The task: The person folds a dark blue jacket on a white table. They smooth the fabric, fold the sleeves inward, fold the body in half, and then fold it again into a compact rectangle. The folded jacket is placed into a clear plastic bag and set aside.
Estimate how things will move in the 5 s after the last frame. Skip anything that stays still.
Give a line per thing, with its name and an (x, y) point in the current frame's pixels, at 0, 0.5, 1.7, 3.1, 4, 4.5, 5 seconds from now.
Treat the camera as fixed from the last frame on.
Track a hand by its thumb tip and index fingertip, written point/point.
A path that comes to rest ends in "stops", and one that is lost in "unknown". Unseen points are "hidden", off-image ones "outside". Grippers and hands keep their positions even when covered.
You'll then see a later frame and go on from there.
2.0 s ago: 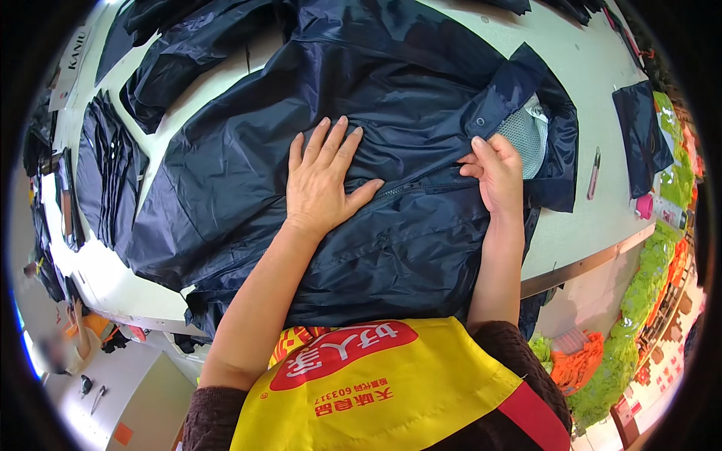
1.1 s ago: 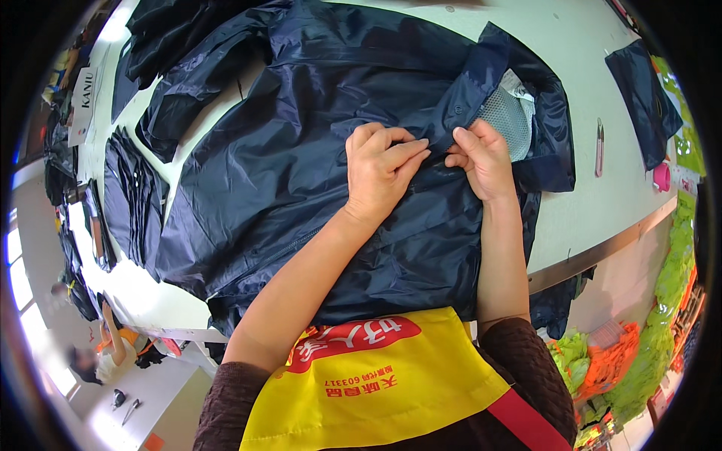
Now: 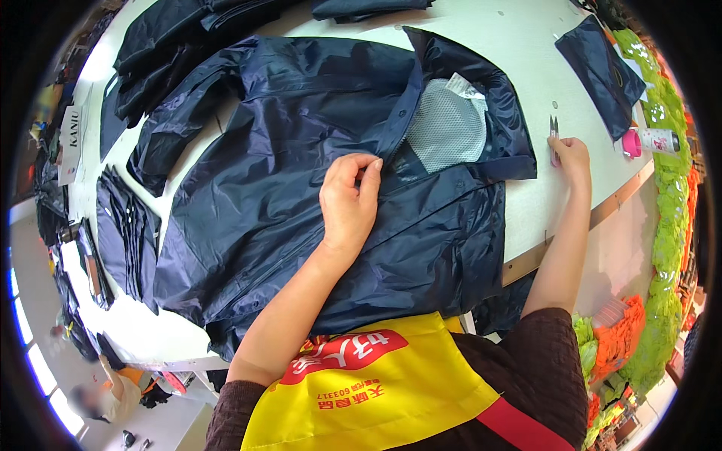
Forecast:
dark blue jacket: (344, 192) (333, 193) (326, 200) (304, 221) (305, 221) (309, 211) (310, 213)
pink thread snips: (554, 141) (422, 179) (569, 133) stops
left hand: (376, 166)/(372, 163) (371, 161)/(371, 158) (218, 283)/(203, 278) (268, 271)/(233, 254) (351, 240)/(348, 227) (332, 195)/(328, 190) (338, 194)/(327, 194)
right hand: (551, 136)/(555, 142) (432, 171)/(411, 199) (501, 75)/(504, 64) (374, 187)/(381, 178) (444, 161)/(423, 152) (435, 122)/(434, 112) (437, 122)/(441, 117)

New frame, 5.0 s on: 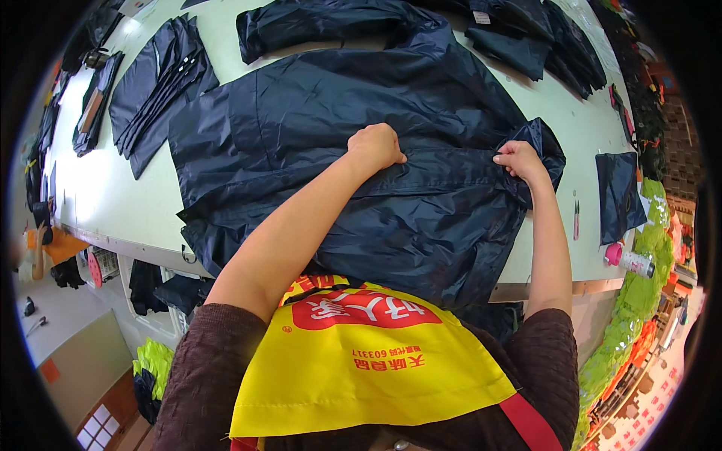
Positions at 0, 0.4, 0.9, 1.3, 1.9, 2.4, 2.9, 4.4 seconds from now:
dark blue jacket: (361, 163) (366, 166) (343, 163) (315, 170) (295, 174) (323, 161) (343, 162) (221, 249)
left hand: (402, 160)/(391, 155) (401, 163)/(386, 152) (383, 165)/(376, 151) (209, 208)/(208, 203) (199, 207)/(200, 201) (198, 201)/(200, 197) (200, 194)/(194, 197) (121, 382)/(107, 369)
right hand: (494, 159)/(499, 158) (492, 155)/(500, 156) (412, 154)/(413, 140) (333, 167)/(333, 147) (304, 176)/(297, 171) (300, 171)/(302, 164) (295, 170)/(301, 165) (358, 139)/(398, 106)

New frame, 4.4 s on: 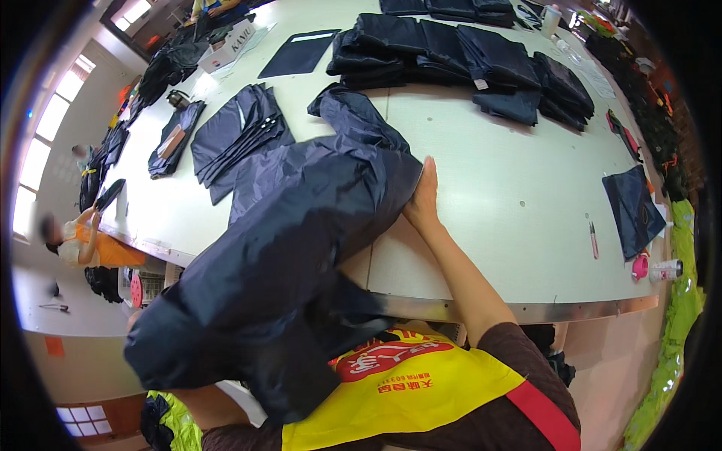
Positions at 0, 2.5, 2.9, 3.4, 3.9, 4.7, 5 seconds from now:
dark blue jacket: (293, 237) (359, 158) (346, 140) (381, 177) (400, 194) (401, 208) (409, 209)
left hand: (157, 326)/(148, 312) (250, 92)/(260, 92) (230, 90)/(237, 82) (321, 183)/(308, 160) (305, 207)/(286, 187) unknown
right hand: (396, 186)/(423, 158) (437, 100)/(440, 89) (442, 87)/(453, 72) (434, 200)/(447, 172) (508, 205)/(530, 192) (520, 260)/(532, 247) (499, 337)/(486, 335)

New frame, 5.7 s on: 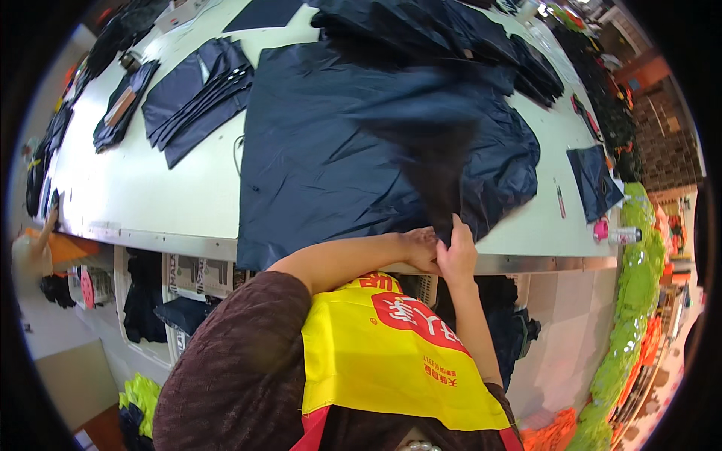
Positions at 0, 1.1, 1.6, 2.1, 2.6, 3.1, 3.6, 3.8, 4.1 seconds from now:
dark blue jacket: (378, 152) (358, 156) (359, 154) (362, 154) (360, 154) (366, 161) (379, 161) (379, 167) (381, 170)
left hand: (440, 271)/(451, 247) (255, 243)/(260, 247) (296, 222)/(307, 217) (256, 200)/(263, 196) (249, 228)/(250, 225) (291, 256)/(283, 225) (250, 269)/(262, 244) (244, 275)/(253, 257) (223, 242)/(222, 244)
right hand: (446, 240)/(455, 217) (465, 215)/(482, 190) (436, 213)/(454, 188) (436, 213)/(455, 188) (433, 214)/(451, 187) (421, 254)/(417, 222) (469, 232)/(457, 215) (479, 237)/(460, 222) (483, 234)/(478, 230)

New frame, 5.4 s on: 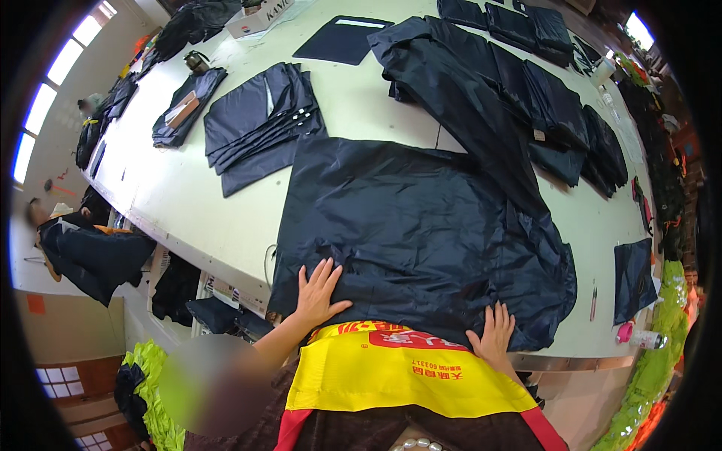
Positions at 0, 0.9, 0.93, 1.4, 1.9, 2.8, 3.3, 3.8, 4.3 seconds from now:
dark blue jacket: (423, 237) (421, 240) (422, 240) (438, 225) (423, 241) (409, 232) (419, 238) (422, 239) (401, 283)
left hand: (348, 298)/(337, 266) (358, 63)/(340, 56) (369, 56)/(350, 48) (277, 116)/(276, 115) (292, 166)/(288, 173) (286, 154)/(284, 145) (302, 161)/(297, 163) (306, 165)/(286, 149) (265, 231)/(264, 230)
right hand: (473, 328)/(492, 306) (539, 211)/(545, 210) (538, 211)/(545, 209) (548, 233)/(549, 219) (492, 213)/(507, 190) (487, 176)/(491, 170) (484, 217)/(508, 192) (507, 195)/(509, 180) (517, 302)/(514, 296)

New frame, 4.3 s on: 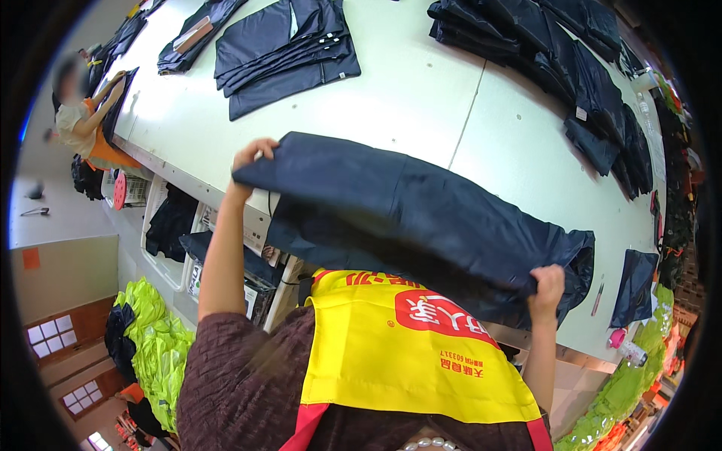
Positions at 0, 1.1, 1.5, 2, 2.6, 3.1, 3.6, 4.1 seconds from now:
dark blue jacket: (423, 231) (451, 203) (461, 208) (495, 208) (492, 203) (493, 207) (484, 230) (533, 222)
folded dark blue garment with tag: (599, 90) (599, 90) (599, 90) (599, 90) (599, 90) (598, 95) (532, 126) (440, 178)
left hand: (274, 158)/(272, 157) (315, 180)/(298, 182) (331, 189)/(333, 163) (422, 194)/(421, 176) (419, 207)/(408, 165) (419, 208)/(409, 166) (426, 173)/(422, 140) (417, 243)/(413, 214)
right hand: (536, 276)/(535, 269) (467, 246)/(475, 210) (357, 232)/(353, 197) (394, 231)/(394, 208) (545, 122)/(541, 116) (604, 117)/(596, 115) (579, 222)/(571, 196) (493, 214)/(490, 203)

